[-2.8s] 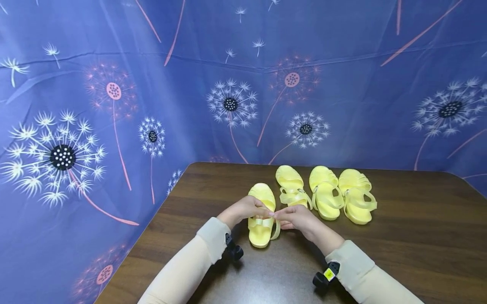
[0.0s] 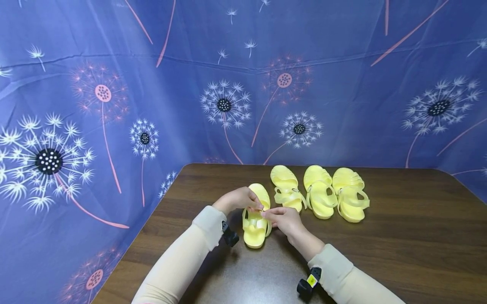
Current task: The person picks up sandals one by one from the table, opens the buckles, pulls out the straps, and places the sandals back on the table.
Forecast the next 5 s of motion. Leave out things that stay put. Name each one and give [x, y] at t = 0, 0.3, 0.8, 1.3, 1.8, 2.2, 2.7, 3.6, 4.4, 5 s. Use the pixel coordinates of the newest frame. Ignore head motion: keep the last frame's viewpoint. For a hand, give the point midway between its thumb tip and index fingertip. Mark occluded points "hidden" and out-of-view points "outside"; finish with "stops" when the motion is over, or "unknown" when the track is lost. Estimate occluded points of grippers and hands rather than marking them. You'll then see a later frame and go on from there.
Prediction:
left hand: [266, 211] [265, 210] [262, 208] [267, 207] [266, 211] [263, 210] [256, 206] [264, 207] [265, 209] [256, 201]

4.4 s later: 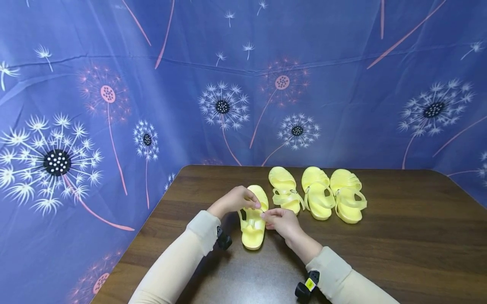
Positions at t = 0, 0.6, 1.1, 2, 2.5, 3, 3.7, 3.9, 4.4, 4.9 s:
left hand: [264, 208] [255, 201] [253, 191] [243, 200] [244, 214] [248, 225] [250, 227] [249, 225] [249, 222] [248, 219]
right hand: [267, 217] [269, 217] [268, 215] [272, 217] [270, 220] [269, 225] [262, 226] [261, 225] [261, 222] [261, 217]

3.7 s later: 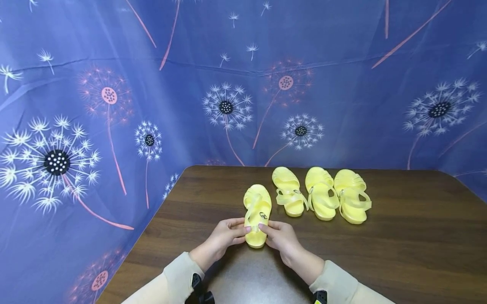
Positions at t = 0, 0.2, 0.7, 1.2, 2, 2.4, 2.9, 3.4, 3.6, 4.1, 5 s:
yellow sandal: [257, 216] [256, 215] [256, 212] [255, 209] [255, 205] [255, 203] [254, 199] [255, 195] [254, 194] [254, 191] [253, 189]
left hand: [254, 226] [253, 224] [253, 221] [252, 218] [252, 214] [252, 212] [253, 208] [252, 205] [252, 203] [253, 199] [251, 194]
right hand: [266, 226] [265, 224] [265, 222] [264, 217] [264, 213] [263, 211] [263, 207] [263, 204] [263, 202] [262, 198] [266, 194]

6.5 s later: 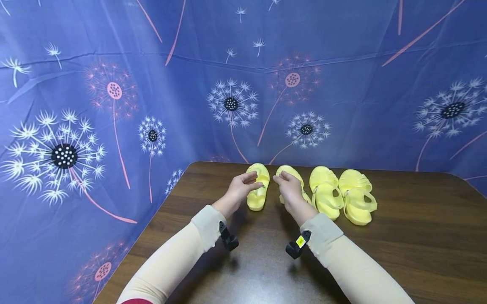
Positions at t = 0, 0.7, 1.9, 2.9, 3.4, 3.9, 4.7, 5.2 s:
yellow sandal: [293, 190] [293, 190] [291, 191] [289, 193] [289, 194] [289, 196] [288, 201] [288, 205]
left hand: [264, 179] [278, 180] [289, 197] [289, 200] [289, 202] [289, 208] [288, 215] [288, 218]
right hand: [284, 175] [302, 178] [305, 192] [302, 197] [302, 200] [302, 203] unknown

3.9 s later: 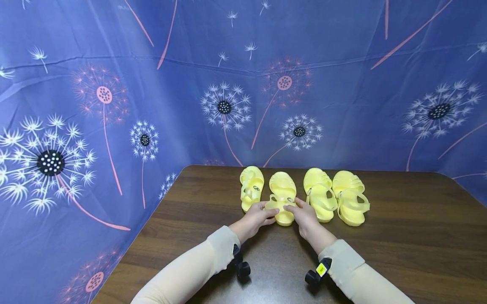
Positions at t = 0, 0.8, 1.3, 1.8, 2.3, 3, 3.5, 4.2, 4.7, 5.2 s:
yellow sandal: [283, 198] [283, 203] [283, 207] [284, 208] [284, 210] [281, 211] [282, 215] [283, 218] stops
left hand: [283, 210] [283, 217] [283, 220] [283, 223] [284, 226] [281, 227] [282, 231] [282, 233] [282, 234] [284, 215]

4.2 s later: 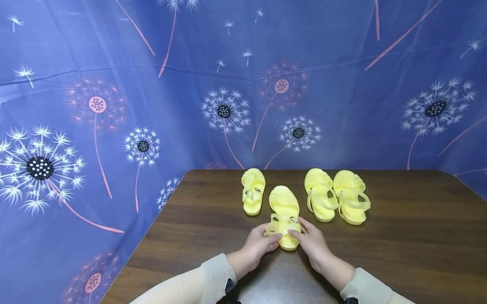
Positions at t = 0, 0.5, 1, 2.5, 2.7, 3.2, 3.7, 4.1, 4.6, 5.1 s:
left hand: [286, 234] [285, 234] [286, 215] [301, 224] stops
right hand: [300, 225] [300, 227] [305, 226] [305, 233] [306, 233] [306, 228] [306, 227] [307, 233] [305, 230] [304, 227]

